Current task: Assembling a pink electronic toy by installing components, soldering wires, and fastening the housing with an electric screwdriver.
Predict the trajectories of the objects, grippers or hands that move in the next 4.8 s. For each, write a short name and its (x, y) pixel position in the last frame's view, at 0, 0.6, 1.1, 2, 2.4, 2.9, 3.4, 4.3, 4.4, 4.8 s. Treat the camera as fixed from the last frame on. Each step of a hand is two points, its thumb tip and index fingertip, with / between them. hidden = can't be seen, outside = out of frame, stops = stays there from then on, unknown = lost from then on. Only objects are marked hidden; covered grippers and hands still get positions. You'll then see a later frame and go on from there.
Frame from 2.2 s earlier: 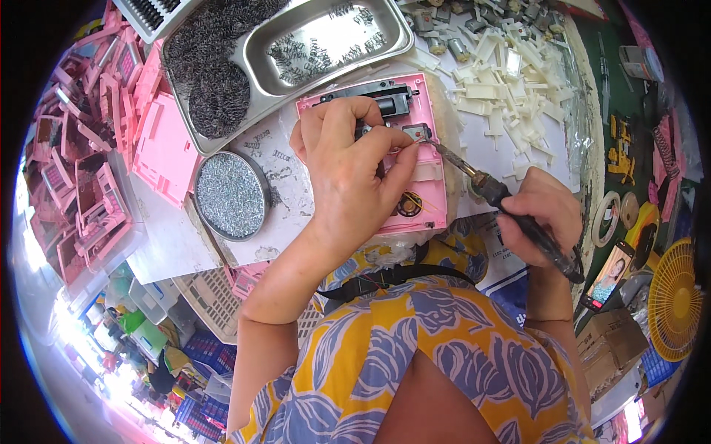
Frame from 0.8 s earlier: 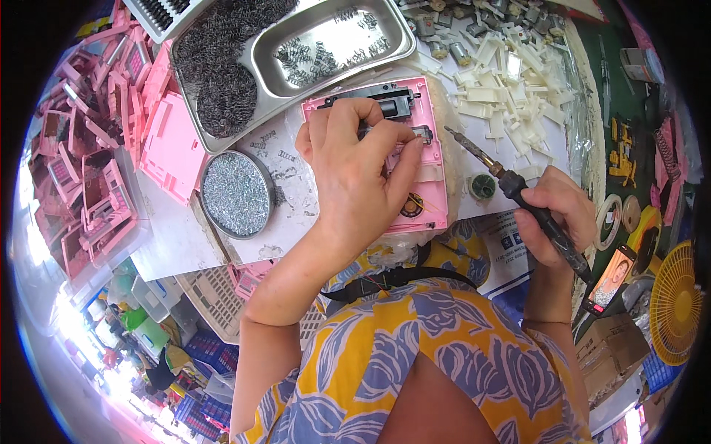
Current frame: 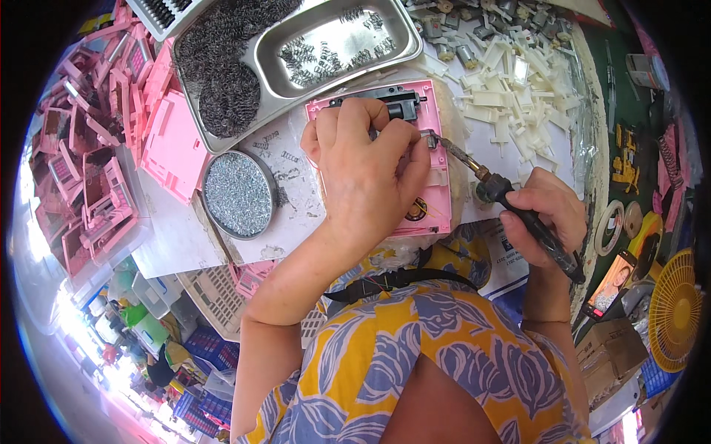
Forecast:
black soldering iron: (509, 198) (511, 202) (518, 197) (529, 185) (523, 119) (396, 86) (409, 88) (514, 165) (502, 178) (477, 182)
thin red wires: hidden hidden hidden (346, 144) (348, 146) (367, 148) (371, 147) (379, 135) stops
left hand: (416, 145)/(408, 142) (415, 146)/(410, 141) (417, 145)/(409, 144) (334, 183)/(324, 175) (368, 148)/(367, 145) (381, 157)/(376, 148) (376, 148)/(366, 138) (375, 146)/(367, 142) stops
right hand: (499, 211)/(513, 193) (502, 213)/(518, 198) (508, 208)/(522, 192) (521, 200)/(537, 181) (508, 171)/(531, 121) (395, 139)/(382, 74) (398, 142)/(395, 83) (505, 176)/(524, 150) (492, 195)/(506, 169) (467, 192)/(477, 171)

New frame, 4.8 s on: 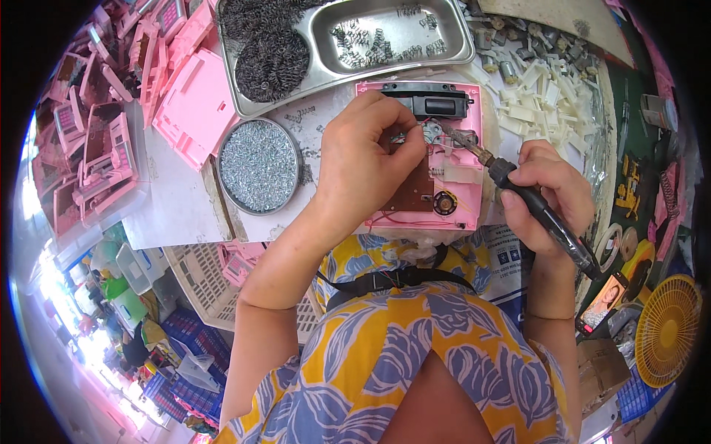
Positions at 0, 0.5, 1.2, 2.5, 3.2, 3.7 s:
black soldering iron: (513, 183) (507, 180) (509, 170) (532, 179) (543, 187) (514, 164)
right hand: (502, 192)/(516, 173) (497, 188)/(504, 176) (504, 179)/(508, 165) (526, 196)/(536, 175) (534, 201)/(546, 181) (506, 175)/(508, 156)

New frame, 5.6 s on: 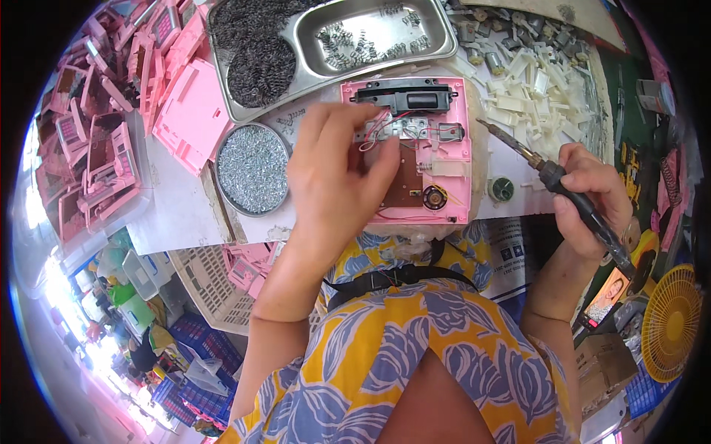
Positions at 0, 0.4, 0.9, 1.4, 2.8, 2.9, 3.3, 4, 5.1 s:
black soldering iron: (561, 183) (579, 196) (569, 187) (532, 230) (544, 228) (540, 232) (526, 231) (520, 236) (693, 225)
left hand: (385, 137)/(377, 115) (432, 196)/(439, 187) (430, 178)/(433, 174) (428, 182)/(434, 175) (420, 203)/(440, 188) (420, 203)/(441, 191) (418, 205)/(438, 190) (418, 207)/(434, 193) (414, 202)/(436, 186)
right hand: (554, 202)/(569, 180) (572, 212)/(589, 191) (565, 202)/(579, 181) (525, 245)/(533, 226) (540, 244)/(548, 222) (536, 245)/(542, 225) (521, 245)/(527, 226) (510, 248)/(520, 229) (694, 197)/(694, 198)

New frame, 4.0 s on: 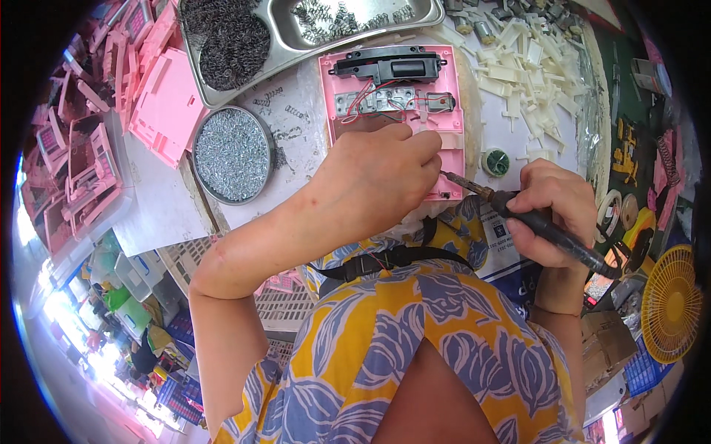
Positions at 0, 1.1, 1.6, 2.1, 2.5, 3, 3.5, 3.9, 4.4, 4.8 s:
black soldering iron: (520, 211) (691, 206) (674, 200) (674, 189) stops
left hand: (408, 184)/(424, 168) (403, 179)/(426, 161) (399, 173)/(425, 159) (403, 169)/(426, 156) (400, 166)/(422, 155) (409, 165)/(425, 156) (413, 158)/(426, 148) (416, 129)/(435, 107) (403, 125)/(430, 100) (407, 124)/(428, 102)

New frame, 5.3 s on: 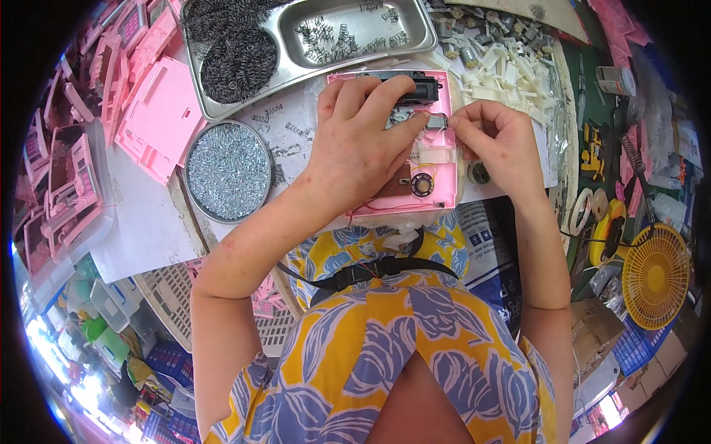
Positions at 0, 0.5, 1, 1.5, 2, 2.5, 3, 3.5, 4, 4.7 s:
pink plastic back cover: hidden hidden hidden hidden hidden (504, 34) (416, 110) (398, 138) (390, 137) (390, 137)
left hand: (404, 140)/(426, 120) (390, 146)/(405, 129) (391, 194)/(422, 133) (359, 206)/(394, 152) (360, 195)/(395, 146) (472, 84)/outside (393, 169)/(346, 83) (379, 192)/(339, 118) (299, 181)/(284, 144) (216, 150)/(208, 160)
right hand: (453, 122)/(451, 125) (446, 121)/(455, 123) (555, 128)/(551, 120) (600, 25)/(599, 23) unknown

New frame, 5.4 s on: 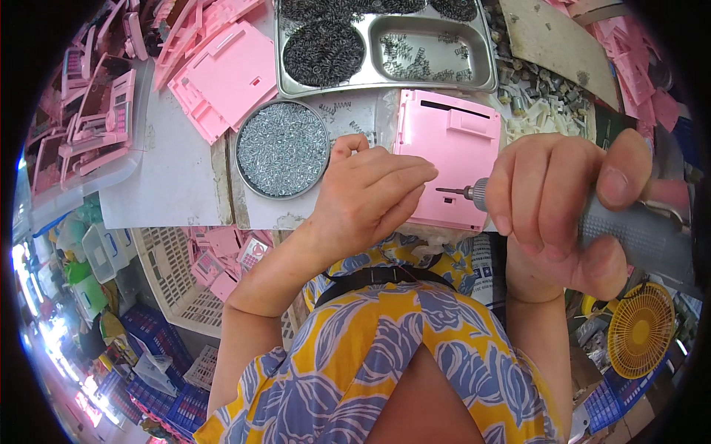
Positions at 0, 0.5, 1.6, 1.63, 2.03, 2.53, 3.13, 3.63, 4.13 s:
gray electric screwdriver: (611, 228) (586, 247) (569, 308) (572, 299) (609, 292) (601, 224) (628, 246) (636, 167) (607, 101)
left hand: (409, 187)/(425, 177) (409, 195)/(409, 180) (454, 221)/(449, 215) (453, 223)/(451, 217) (458, 232)/(467, 223) (286, 150)/(278, 146) (454, 206)/(465, 198) (317, 133)/(310, 121) (283, 128)/(282, 133)
right hand: (596, 285)/(615, 184) (549, 277)/(563, 191) (505, 282)/(519, 260) (512, 283)/(525, 257) (565, 318)/(580, 267) (535, 192)/(555, 173) (611, 285)/(623, 228) (602, 148)/(604, 114) (548, 94)/(542, 63)

